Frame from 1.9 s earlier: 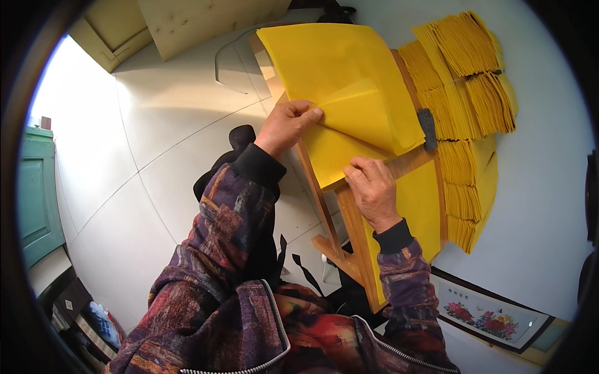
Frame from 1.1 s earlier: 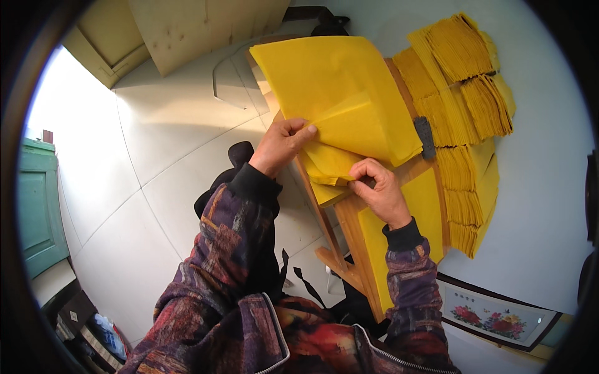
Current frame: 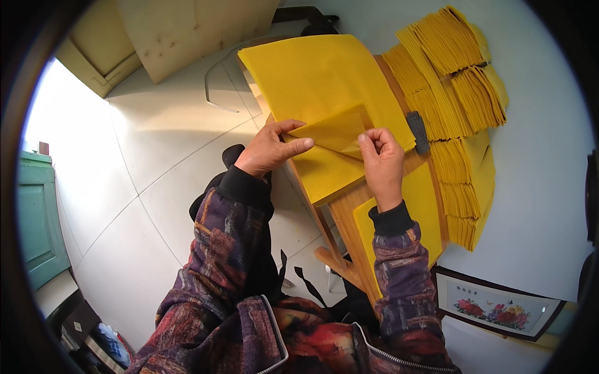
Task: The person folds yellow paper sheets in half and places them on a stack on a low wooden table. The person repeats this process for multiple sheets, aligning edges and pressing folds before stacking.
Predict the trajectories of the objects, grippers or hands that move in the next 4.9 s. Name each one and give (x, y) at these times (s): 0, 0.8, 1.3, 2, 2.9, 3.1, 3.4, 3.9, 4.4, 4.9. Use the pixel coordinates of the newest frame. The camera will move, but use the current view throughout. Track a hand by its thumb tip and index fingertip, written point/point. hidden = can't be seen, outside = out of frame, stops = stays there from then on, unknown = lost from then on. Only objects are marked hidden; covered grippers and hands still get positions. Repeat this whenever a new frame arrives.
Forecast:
left hand: (310, 134)/(312, 133) (307, 130)/(310, 131) (307, 131)/(309, 132) (300, 148)/(310, 139) (307, 131)/(309, 133) (307, 131)/(308, 133) (307, 132)/(308, 133) (310, 137)/(307, 136) (307, 141)/(309, 133) (309, 136)/(309, 133)
right hand: (360, 136)/(363, 142) (341, 190)/(338, 181) (347, 182)/(349, 177) (345, 179)/(346, 168) (343, 199)/(340, 183) (343, 190)/(340, 183) (345, 186)/(345, 182) (348, 182)/(353, 180) (359, 173)/(364, 166) (343, 187)/(344, 184)

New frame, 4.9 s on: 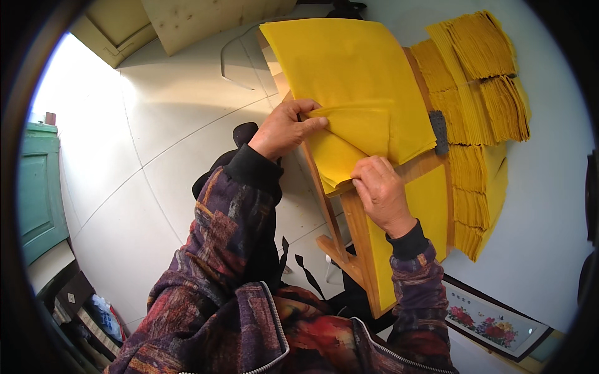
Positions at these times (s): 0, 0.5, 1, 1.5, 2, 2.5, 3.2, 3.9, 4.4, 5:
left hand: (328, 121)/(329, 118) (327, 120)/(330, 116) (328, 118)/(329, 116) (326, 134)/(327, 124) (320, 128)/(324, 124) (317, 131)/(327, 119) (327, 117)/(331, 115) (327, 119)/(330, 117) unknown
right hand: (358, 179)/(360, 177) (361, 178)/(366, 176) (366, 170)/(371, 170) (382, 142)/(388, 143) (368, 159)/(381, 137) (367, 157)/(372, 139) (352, 183)/(350, 176) (353, 184)/(355, 183) (358, 182)/(359, 179) (357, 181)/(359, 179)

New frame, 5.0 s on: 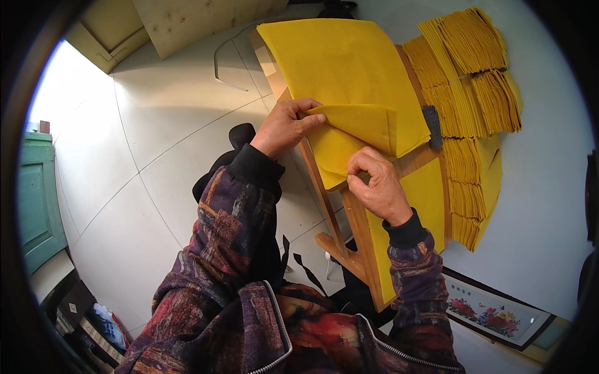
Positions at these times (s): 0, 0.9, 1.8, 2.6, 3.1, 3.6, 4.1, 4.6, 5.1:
bunch of yellow paper sheets: (344, 79) (344, 74) (380, 84) (422, 243) (414, 240) (416, 240) (425, 245) (415, 238) (413, 238)
right hand: (355, 177)/(357, 174) (385, 120)/(390, 121) (386, 144)/(392, 136) (404, 270)/(405, 270) (409, 267)/(412, 266) (407, 271)/(409, 270) (412, 278)/(414, 274) (402, 275)/(405, 268) (397, 281)/(401, 270)

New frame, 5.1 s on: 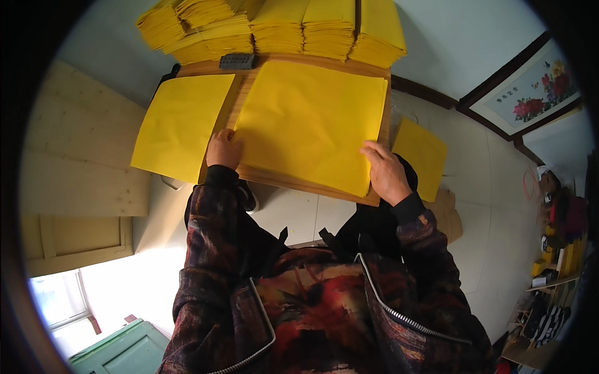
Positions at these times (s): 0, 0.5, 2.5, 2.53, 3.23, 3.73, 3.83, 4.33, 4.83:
bunch of yellow paper sheets: (312, 124) (311, 129) (197, 140) stops
left hand: (241, 140)/(232, 135) (241, 150)/(235, 143) (165, 174)/(160, 169) (166, 173)/(160, 169) (179, 163)/(181, 154) (179, 164)/(189, 159) (180, 164)/(190, 159) (193, 166)/(195, 163) (191, 164)/(196, 166)
right hand: (375, 162)/(365, 150) (376, 163)/(369, 152) (271, 62)/(273, 56) (270, 62)/(272, 55) (217, 158)/(207, 157) (214, 153)/(209, 152) (214, 151)/(210, 150) (211, 151)/(208, 146) (213, 155)/(207, 155)

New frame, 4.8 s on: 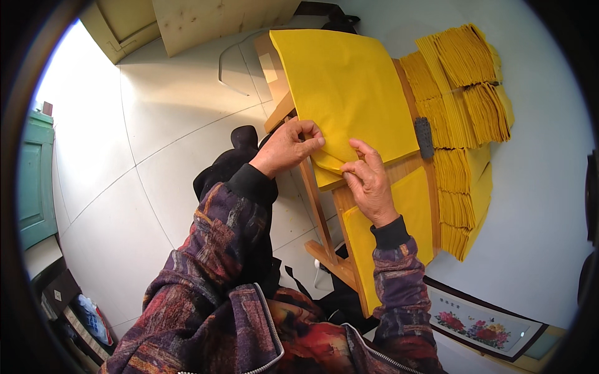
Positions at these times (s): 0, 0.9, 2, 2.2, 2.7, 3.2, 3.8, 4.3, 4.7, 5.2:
single yellow paper sheet: (344, 97) (345, 97) (407, 221) (399, 238) (390, 232) (390, 229) (385, 228) (376, 221) (375, 222) (384, 229)
left hand: (323, 143)/(318, 146) (317, 152)/(315, 148) (334, 199)/(344, 183) (345, 219)/(357, 206) (348, 187)/(356, 169) (354, 180)/(359, 159) (372, 171)/(372, 152) (385, 158)/(384, 139) (390, 158)/(388, 142) (391, 176)/(401, 162)
right hand: (346, 172)/(346, 166) (348, 163)/(355, 147) (394, 288)/(399, 285) (380, 293)/(385, 290) (379, 293)/(382, 291) (380, 291)/(383, 293) (379, 293)/(378, 291) (411, 266)/(415, 262) (409, 262)/(414, 260) (406, 270)/(414, 266)

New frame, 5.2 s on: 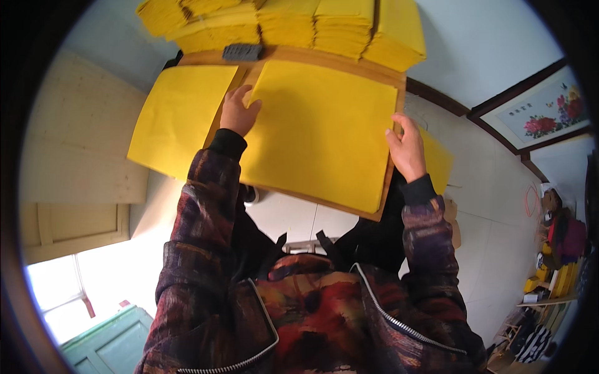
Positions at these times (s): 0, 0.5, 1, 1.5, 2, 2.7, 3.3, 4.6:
left hand: (258, 103)/(251, 87) (282, 193)/(289, 177) (278, 182)/(280, 178) (277, 182)/(281, 177) (271, 166)/(268, 148) (253, 89)/(249, 86) (256, 88)/(251, 81) (257, 82)/(251, 74)
right hand: (383, 134)/(390, 120) (334, 205)/(333, 190) (341, 192)/(340, 187) (331, 192)/(331, 192) (347, 189)/(350, 181) (394, 118)/(395, 113) (395, 114)/(395, 107) (401, 104)/(401, 98)

